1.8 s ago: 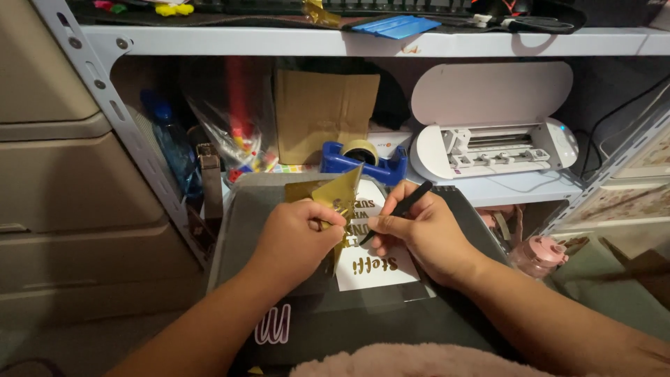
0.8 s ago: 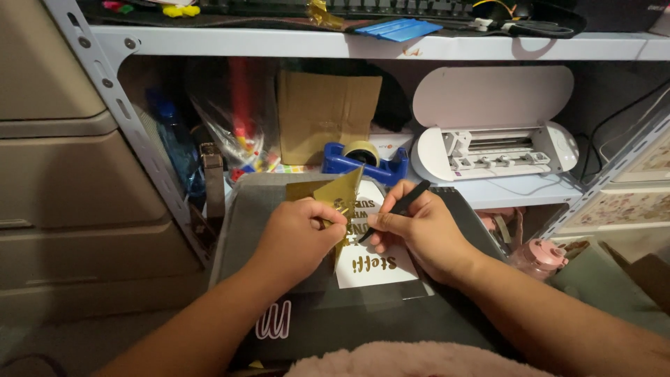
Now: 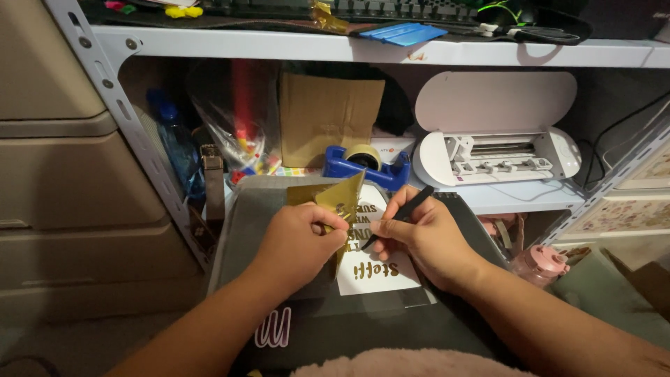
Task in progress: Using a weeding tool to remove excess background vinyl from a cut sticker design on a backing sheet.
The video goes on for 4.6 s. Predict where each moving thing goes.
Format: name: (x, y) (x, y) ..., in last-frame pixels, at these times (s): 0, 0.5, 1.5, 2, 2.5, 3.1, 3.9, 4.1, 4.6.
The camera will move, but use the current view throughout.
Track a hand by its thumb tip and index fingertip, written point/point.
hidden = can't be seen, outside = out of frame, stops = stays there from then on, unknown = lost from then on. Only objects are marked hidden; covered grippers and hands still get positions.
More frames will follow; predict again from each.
black curved weeding tweezers: (402, 214) (402, 214) (406, 211) (405, 212) (402, 213) (404, 212) (411, 224) (419, 233) (409, 237)
right hand: (368, 226)/(379, 220) (368, 226)/(382, 220) (375, 221)/(395, 214) (374, 221)/(394, 216) (369, 224)/(381, 219) (371, 225)/(383, 219) (372, 230)/(387, 230) (388, 233)/(408, 235) (378, 242)/(398, 242)

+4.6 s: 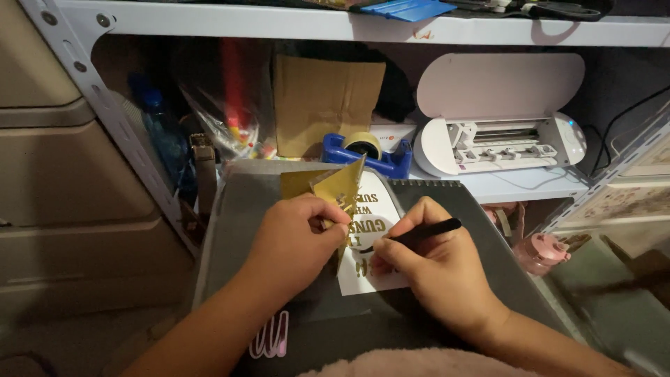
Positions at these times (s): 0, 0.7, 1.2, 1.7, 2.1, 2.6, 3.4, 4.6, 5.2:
black curved weeding tweezers: (411, 236) (408, 243) (407, 247) (405, 248) (401, 250) (400, 249) (400, 247) (398, 253) (397, 255)
right hand: (377, 242)/(400, 241) (374, 242)/(400, 248) (372, 246)/(397, 253) (370, 245)/(395, 253) (365, 245)/(389, 255) (366, 244)/(389, 255) (369, 243)/(390, 254) (366, 244)/(387, 256) (363, 248)/(384, 259)

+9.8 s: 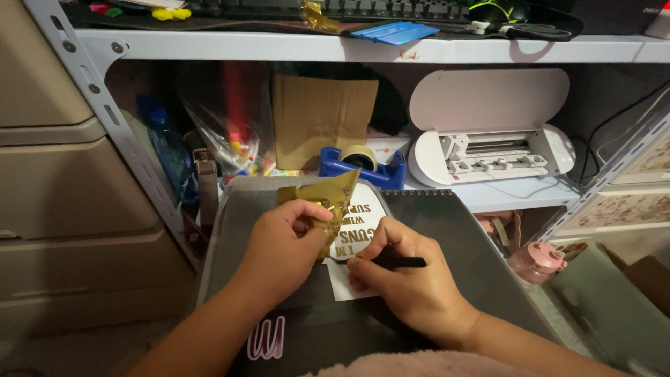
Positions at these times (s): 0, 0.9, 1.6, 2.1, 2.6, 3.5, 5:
black curved weeding tweezers: (384, 262) (384, 262) (385, 263) (387, 247) (376, 255) (377, 257) (382, 255)
left hand: (320, 230)/(333, 223) (321, 238)/(330, 219) (312, 237)/(329, 218) (312, 239)/(330, 219) (309, 241)/(329, 218) (311, 238)/(328, 214) (318, 232)/(331, 211)
right hand: (349, 262)/(374, 266) (349, 263)/(373, 267) (350, 261)/(375, 266) (353, 245)/(377, 252) (346, 255)/(369, 257) stops

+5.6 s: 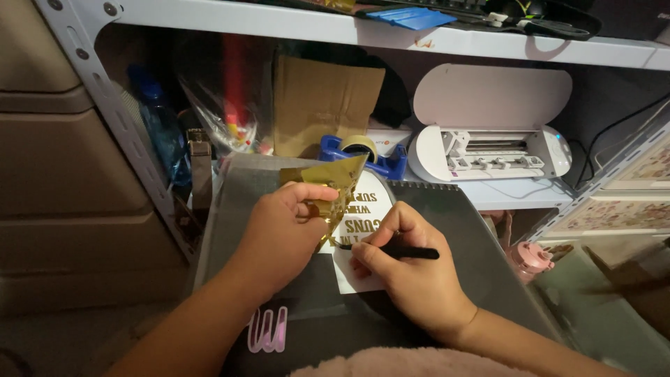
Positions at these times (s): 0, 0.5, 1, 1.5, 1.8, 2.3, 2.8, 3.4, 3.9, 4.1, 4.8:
black curved weeding tweezers: (390, 250) (388, 250) (385, 252) (384, 252) (384, 251) (384, 250) (385, 251) (384, 250) (391, 245) (399, 240) (433, 228)
left hand: (315, 226)/(339, 198) (317, 226)/(338, 200) (311, 226)/(336, 199) (312, 224)/(336, 194) (311, 222)/(332, 191) (308, 219)/(328, 187) (307, 219)/(328, 188) (309, 219)/(327, 185) (304, 219)/(333, 186) (307, 221)/(331, 209) (322, 211)/(310, 161)
right hand: (357, 245)/(383, 251) (354, 245)/(379, 252) (351, 247)/(376, 253) (351, 248)/(376, 254) (351, 249)/(374, 253) (351, 246)/(378, 252) (352, 245)/(378, 253) (351, 245)/(378, 250) (357, 239)/(386, 246) (365, 236)/(394, 239) (401, 219)/(429, 225)

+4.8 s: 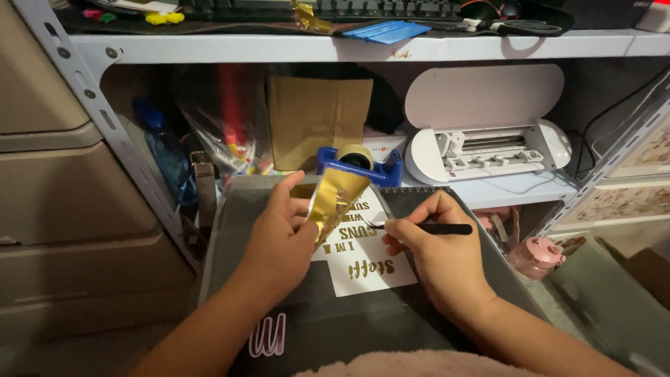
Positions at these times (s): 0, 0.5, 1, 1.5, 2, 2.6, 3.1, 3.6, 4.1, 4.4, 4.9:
black curved weeding tweezers: (421, 228) (418, 229) (404, 235) (391, 231) (388, 231) (389, 231) (390, 222) (387, 229) (395, 230) (410, 222) (386, 234)
gold excess vinyl sheet: (332, 201) (340, 206) (343, 211) (345, 212) (346, 213) (341, 210) (340, 210) stops
left hand: (314, 219)/(302, 173) (315, 227)/(302, 165) (318, 229)/(303, 163) (317, 226)/(299, 163) (323, 230)/(302, 168) (320, 227)/(297, 171) (316, 229)/(295, 172) (308, 231)/(290, 174) (310, 229)/(289, 177) stops
right hand: (391, 222)/(417, 226) (388, 222)/(413, 229) (373, 235)/(397, 239) (361, 233)/(386, 233) (357, 239)/(371, 235) (356, 242)/(370, 239) (360, 233)/(373, 229) (354, 244)/(370, 239) (361, 240)/(376, 239) (378, 227)/(396, 226) (352, 246)/(366, 242)

